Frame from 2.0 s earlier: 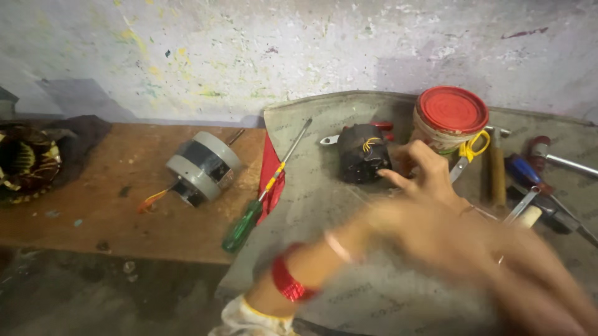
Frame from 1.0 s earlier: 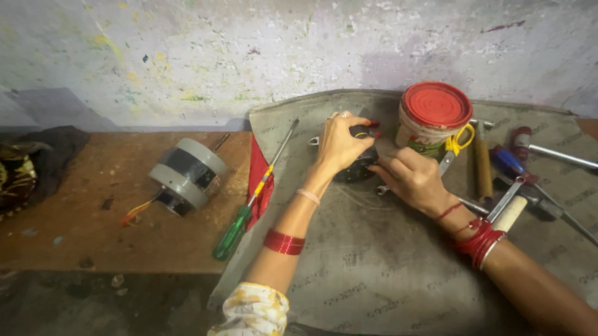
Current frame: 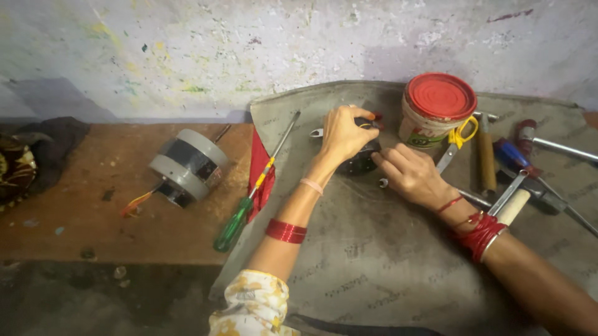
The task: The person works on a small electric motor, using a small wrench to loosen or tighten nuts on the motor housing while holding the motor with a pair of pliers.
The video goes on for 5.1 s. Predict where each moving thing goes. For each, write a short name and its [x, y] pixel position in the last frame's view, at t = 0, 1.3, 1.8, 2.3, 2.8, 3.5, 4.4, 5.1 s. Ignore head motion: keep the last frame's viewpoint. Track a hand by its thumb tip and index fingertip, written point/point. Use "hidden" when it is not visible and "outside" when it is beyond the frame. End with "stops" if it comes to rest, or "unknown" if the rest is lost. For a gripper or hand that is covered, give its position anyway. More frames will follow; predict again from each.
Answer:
red-handled pliers: [376, 121] [376, 121] [376, 121] [376, 121] [376, 121] [376, 121] [375, 119] [365, 110]
small silver wrench: hidden [386, 159] [391, 156] [394, 152] [397, 148] [394, 157] hidden hidden
left hand: [376, 131]/[371, 116] [372, 159]/[379, 126] [371, 159]/[379, 127] [374, 161]/[380, 126] [377, 141]/[376, 114] [369, 136]/[367, 112] [372, 129]/[369, 111] [365, 120]/[360, 101]
right hand: [387, 169]/[376, 155] [390, 165]/[392, 160] [400, 161]/[403, 153] [403, 155]/[403, 152] [390, 167]/[395, 155] [379, 159]/[395, 152] [379, 162]/[382, 133] [378, 159]/[376, 125]

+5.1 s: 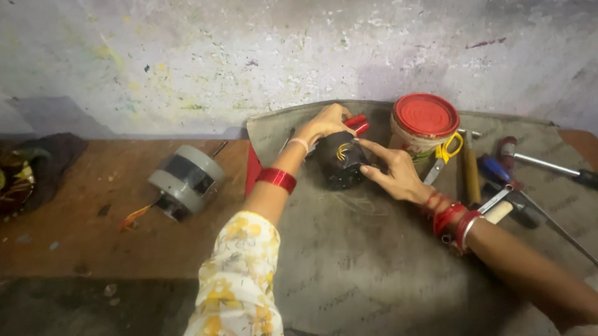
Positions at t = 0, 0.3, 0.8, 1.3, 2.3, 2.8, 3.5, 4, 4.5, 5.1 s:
small black electric motor: [341, 161] [335, 166] [335, 166] [335, 162] [332, 160] stops
red-handled pliers: [351, 125] [350, 139] [329, 123] [314, 96] [310, 91] [309, 89] [317, 92] [325, 94] [323, 95] [332, 95]
left hand: [353, 135]/[348, 117] [350, 147]/[348, 130] [342, 125]/[333, 117] [309, 73]/[303, 69] [276, 61]/[302, 63] [280, 55]/[308, 61] [300, 56]/[323, 64] [306, 58]/[330, 66] [298, 61]/[323, 69] [312, 62]/[339, 70]
right hand: [364, 170]/[361, 139] [352, 175]/[350, 136] [351, 174]/[350, 135] [354, 170]/[348, 141] [353, 172]/[347, 142] stops

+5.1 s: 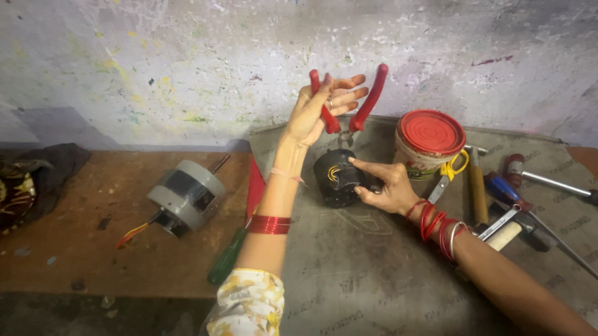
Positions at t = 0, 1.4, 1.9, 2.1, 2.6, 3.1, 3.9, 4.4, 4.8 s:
red-handled pliers: [346, 112] [342, 113] [345, 114] [345, 114] [344, 115] [347, 120] [338, 104] [316, 103] [314, 106]
left hand: [325, 78]/[352, 85] [321, 77]/[346, 82] [343, 80]/[358, 88] [344, 81]/[360, 91] [348, 83]/[357, 97] [353, 88]/[351, 89] [322, 62]/[300, 59] [315, 65]/[314, 66] [285, 64]/[301, 79]
right hand: [360, 189]/[355, 160] [363, 116]/[366, 92] [350, 107]/[351, 113] [352, 107]/[353, 113] [347, 112]/[341, 106] [349, 120]/[345, 111] [347, 115]/[352, 105] [346, 107]/[344, 96] [343, 118]/[338, 110]

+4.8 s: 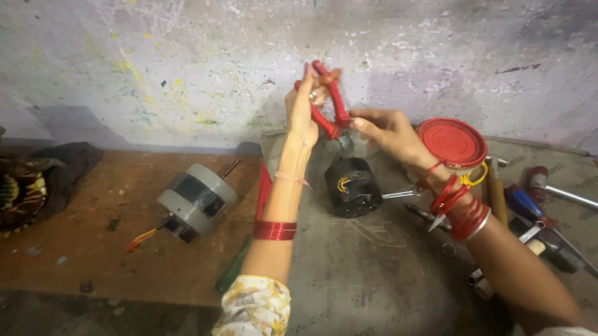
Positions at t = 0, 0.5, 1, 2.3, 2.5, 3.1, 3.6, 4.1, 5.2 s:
red-handled pliers: [330, 112] [352, 114] [358, 120] [347, 128] [346, 127] [345, 126] [348, 126] stops
small silver wrench: [400, 194] [400, 194] [400, 194] [400, 194] [400, 194] [386, 201] [391, 192] [372, 203] [369, 200]
left hand: [302, 68]/[318, 84] [346, 74]/[360, 85] [360, 86]/[373, 98] [336, 116]/[374, 79] [341, 120]/[382, 83] [339, 115]/[376, 80] [346, 109]/[381, 79] [346, 111]/[382, 81] [349, 115]/[386, 84]
right hand: [360, 125]/[354, 117] [369, 118]/[363, 109] [374, 126]/[368, 110] [361, 133]/[359, 124] [373, 141]/[374, 132] [393, 201]/[388, 193] [402, 197]/[401, 189] [372, 207]/[379, 200] [373, 203]/[376, 195]

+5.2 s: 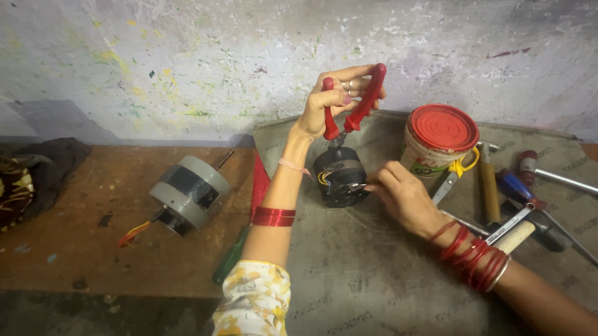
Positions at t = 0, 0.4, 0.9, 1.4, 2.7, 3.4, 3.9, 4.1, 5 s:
small silver wrench: [364, 186] [361, 188] [358, 189] [358, 187] [397, 188] [370, 193] [364, 197] [364, 198] [369, 184]
right hand: [369, 189]/[372, 181] [364, 190]/[376, 182] [363, 189]/[380, 176] [362, 193]/[384, 192] [406, 187]/[411, 180] [379, 199]/[377, 196] [373, 204]/[372, 202] [371, 204]/[370, 202] [388, 183]/[384, 180]

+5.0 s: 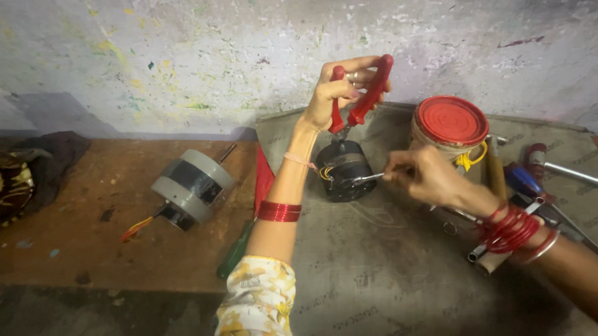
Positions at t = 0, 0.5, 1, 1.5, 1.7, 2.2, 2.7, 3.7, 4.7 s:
small black electric motor: [346, 171] [332, 175] [344, 171] stops
small silver wrench: [373, 177] hidden hidden hidden hidden [387, 186] [383, 182] hidden [394, 210]
right hand: [392, 177]/[388, 174] [347, 172]/[348, 177] [384, 203]/[385, 199] [395, 195]/[389, 184] [395, 207]/[388, 195] [403, 186]/[399, 188] [396, 183]/[392, 183] [385, 171]/[376, 166] [414, 209]/[413, 201]

